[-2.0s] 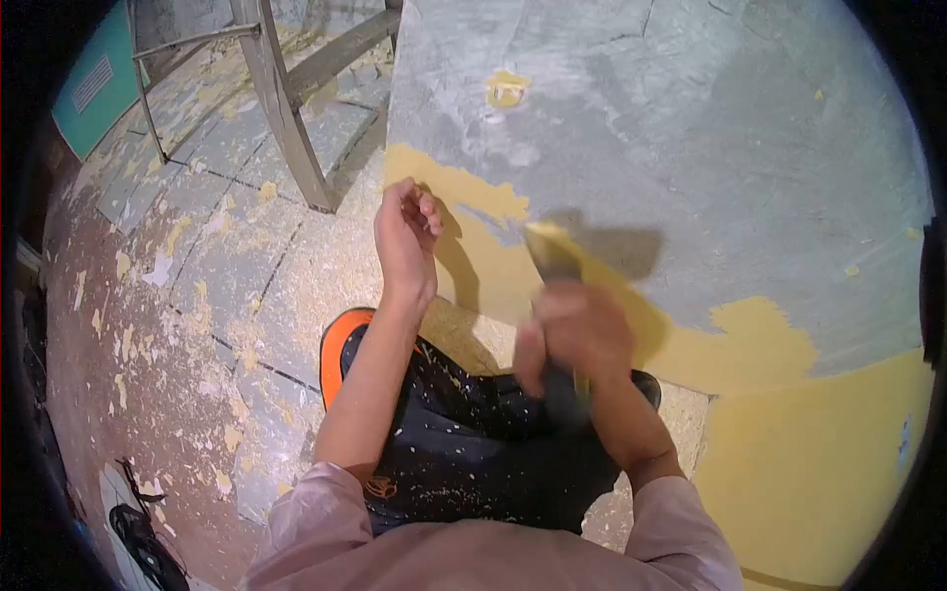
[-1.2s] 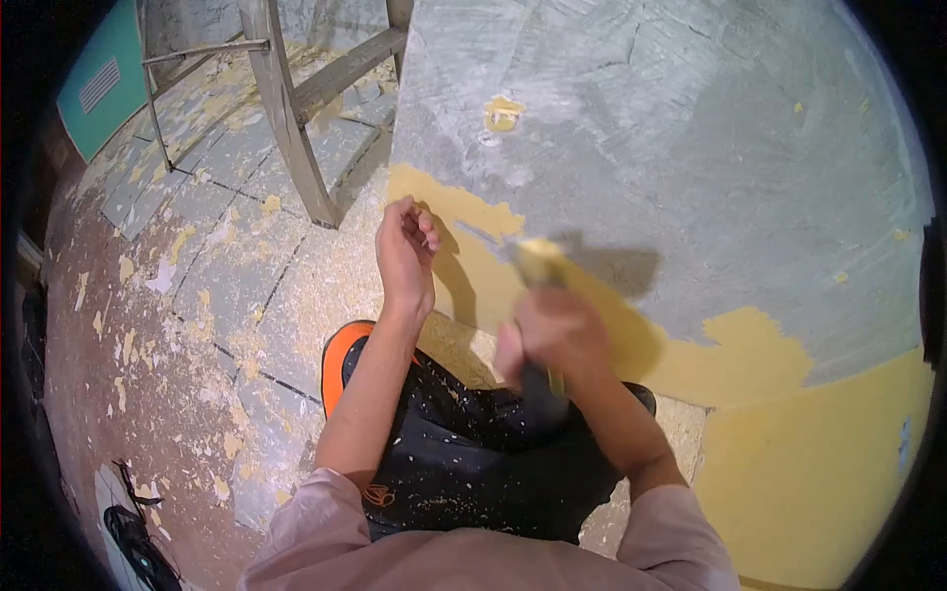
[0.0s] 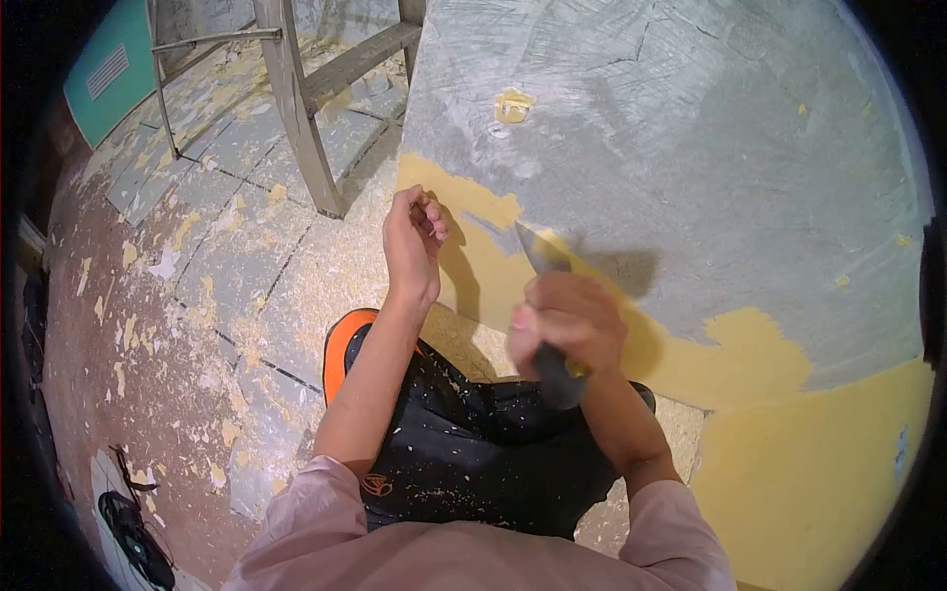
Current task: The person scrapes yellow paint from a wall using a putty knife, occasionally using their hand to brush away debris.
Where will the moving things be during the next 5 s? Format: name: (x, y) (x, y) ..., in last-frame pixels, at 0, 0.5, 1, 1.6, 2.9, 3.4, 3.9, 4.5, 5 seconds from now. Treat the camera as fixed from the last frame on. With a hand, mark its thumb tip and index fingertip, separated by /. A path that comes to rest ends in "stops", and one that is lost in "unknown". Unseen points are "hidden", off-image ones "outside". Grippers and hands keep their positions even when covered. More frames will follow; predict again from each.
putty knife with black and yellow handle: (553, 278) (544, 285) (524, 283) (552, 314) (555, 307) (521, 286) (523, 283) (522, 282) (540, 302)
right hand: (525, 328)/(556, 353) (522, 334)/(554, 362) (507, 332)/(513, 335) (496, 361)/(524, 381) (538, 317)/(529, 342) (490, 333)/(514, 357) (483, 302)/(505, 313) (495, 317)/(520, 351) (489, 336)/(520, 357)

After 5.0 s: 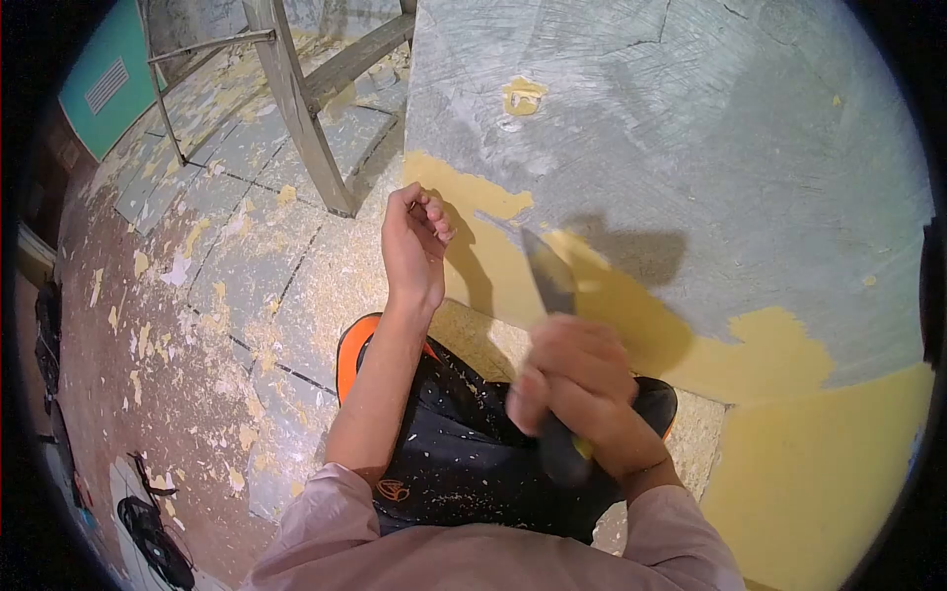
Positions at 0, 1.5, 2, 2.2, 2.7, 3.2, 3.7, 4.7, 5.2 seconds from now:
putty knife with black and yellow handle: (559, 315) (590, 291) (625, 317) (641, 315) (637, 317) (623, 309) (614, 308) (584, 306) (594, 306)
left hand: (408, 182)/(421, 201) (414, 183)/(424, 199) (424, 185)/(432, 203) stops
right hand: (504, 352)/(538, 374) (584, 356)/(580, 360) (600, 366)/(623, 387) (602, 340)/(627, 363) (574, 363)/(602, 379) (570, 366)/(605, 384) (552, 359)/(579, 365) (543, 363)/(563, 364) (546, 351)/(581, 373)

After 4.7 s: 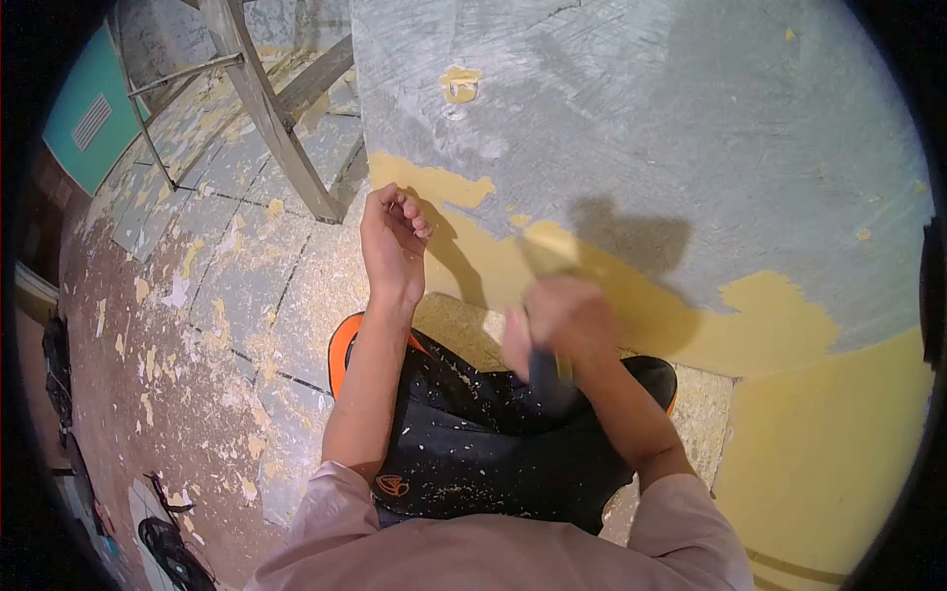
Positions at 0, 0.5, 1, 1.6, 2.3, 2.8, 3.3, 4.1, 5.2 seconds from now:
putty knife with black and yellow handle: (549, 284) (549, 281) (554, 291) (564, 311) (559, 318) (561, 314) (576, 328) (815, 407) (627, 316)
left hand: (389, 186)/(400, 201) (394, 185)/(402, 203) (393, 189)/(403, 203) (390, 187)/(400, 205) (389, 184)/(400, 202) (391, 183)/(399, 201) (443, 207)/(416, 185) (557, 361)/(552, 325) (546, 347)/(531, 320)
right hand: (511, 345)/(533, 344) (505, 331)/(541, 350) (503, 351)/(528, 358) (512, 351)/(538, 377) (506, 363)/(527, 372) (509, 346)/(538, 367) (557, 337)/(565, 351) (854, 460)/(835, 461) (601, 334)/(611, 342)

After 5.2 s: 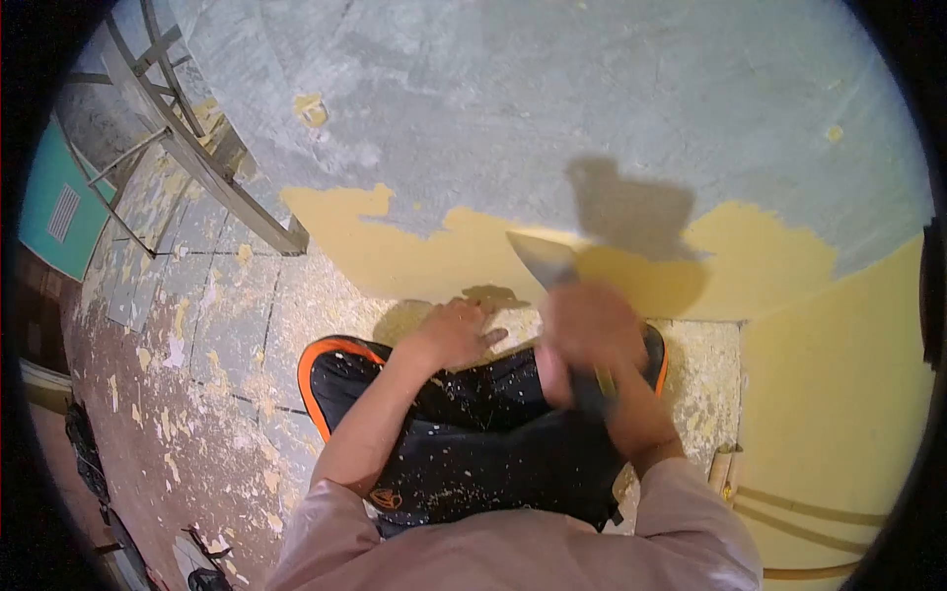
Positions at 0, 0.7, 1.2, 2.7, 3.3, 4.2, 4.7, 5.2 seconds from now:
putty knife with black and yellow handle: (564, 290) (528, 279) (506, 283) (492, 282) (476, 302) (452, 285) (456, 288) (438, 287)
left hand: (504, 335)/(488, 310) (503, 341)/(485, 320) (500, 345)/(485, 322) (502, 344)/(484, 321) (427, 292)/(423, 283) (371, 253)/(349, 265) (378, 253)/(350, 263) (383, 251)/(349, 263)
right hand: (540, 315)/(549, 323) (514, 336)/(538, 347) (504, 378)/(526, 374) (470, 343)/(488, 360) (451, 364)/(470, 371) (438, 353)/(470, 373) (437, 336)/(457, 349) (429, 343)/(453, 361)

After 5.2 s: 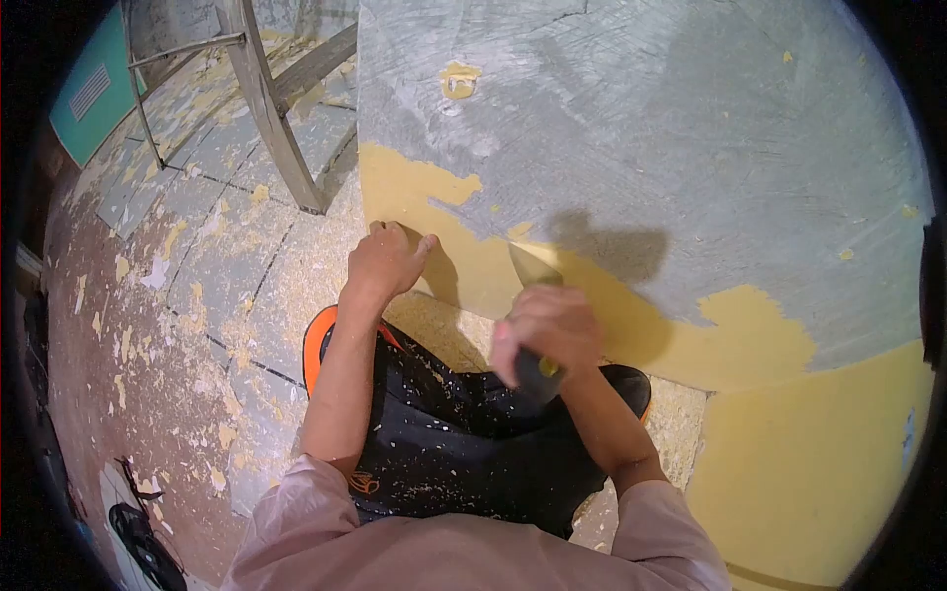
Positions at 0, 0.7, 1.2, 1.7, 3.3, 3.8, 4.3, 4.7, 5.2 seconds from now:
putty knife with black and yellow handle: (540, 291) (542, 296) (550, 301) (547, 289) (534, 294) (541, 303) (567, 323) (537, 321) (616, 341)
left hand: (435, 238)/(389, 239) (436, 237)/(389, 238) (433, 238)/(390, 236) (435, 238)/(389, 237) (437, 238)/(389, 239) (439, 241)/(389, 242) (438, 239)/(389, 237) (440, 242)/(396, 243) (535, 364)/(553, 321)
right hand: (514, 339)/(539, 361) (495, 357)/(515, 362) (502, 374)/(527, 389) (532, 346)/(547, 350) (505, 366)/(518, 363) (491, 328)/(502, 341) (522, 371)/(542, 380) (503, 353)/(514, 358) (613, 318)/(613, 335)

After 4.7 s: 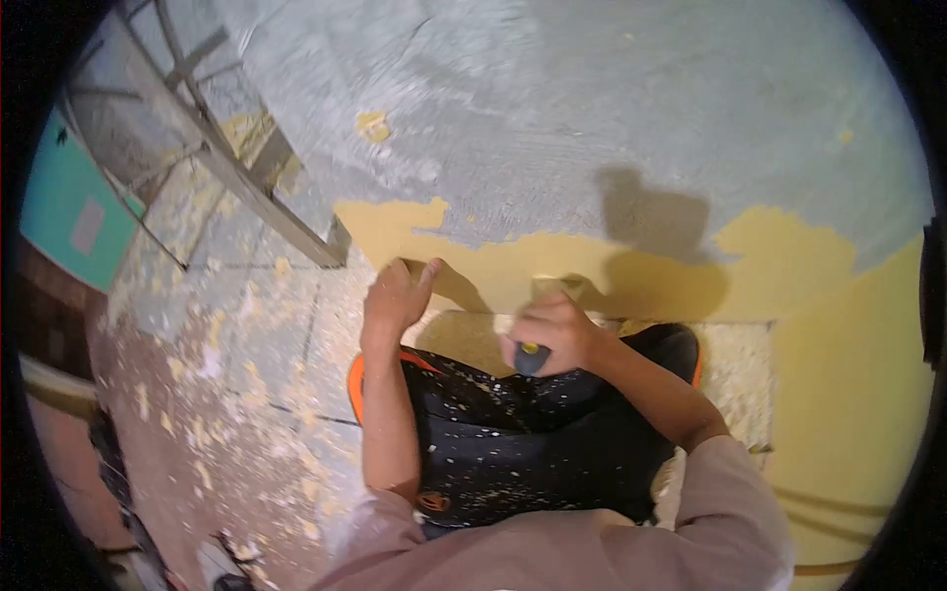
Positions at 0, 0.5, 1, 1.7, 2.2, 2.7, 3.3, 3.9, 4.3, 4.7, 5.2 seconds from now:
putty knife with black and yellow handle: (545, 312) (640, 306) (629, 318) (603, 321) (601, 336) (596, 355) (696, 371) (464, 328) (432, 279) (432, 298) (411, 290)
left hand: (440, 264)/(404, 276) (567, 351)/(571, 304) (441, 419)/(431, 376) (523, 401)/(480, 389) (596, 426)/(562, 420) (600, 443)/(568, 421) (293, 229)/(304, 219) (335, 230)/(348, 220) stops
right hand: (520, 352)/(530, 355) (630, 284)/(635, 301) (616, 293)/(623, 310) (589, 294)/(598, 308) (583, 309)/(594, 321) (566, 339)/(581, 347) (792, 542)/(745, 505) (439, 361)/(468, 382) (427, 309)/(486, 333) (465, 426)/(493, 423) (409, 340)/(430, 361)

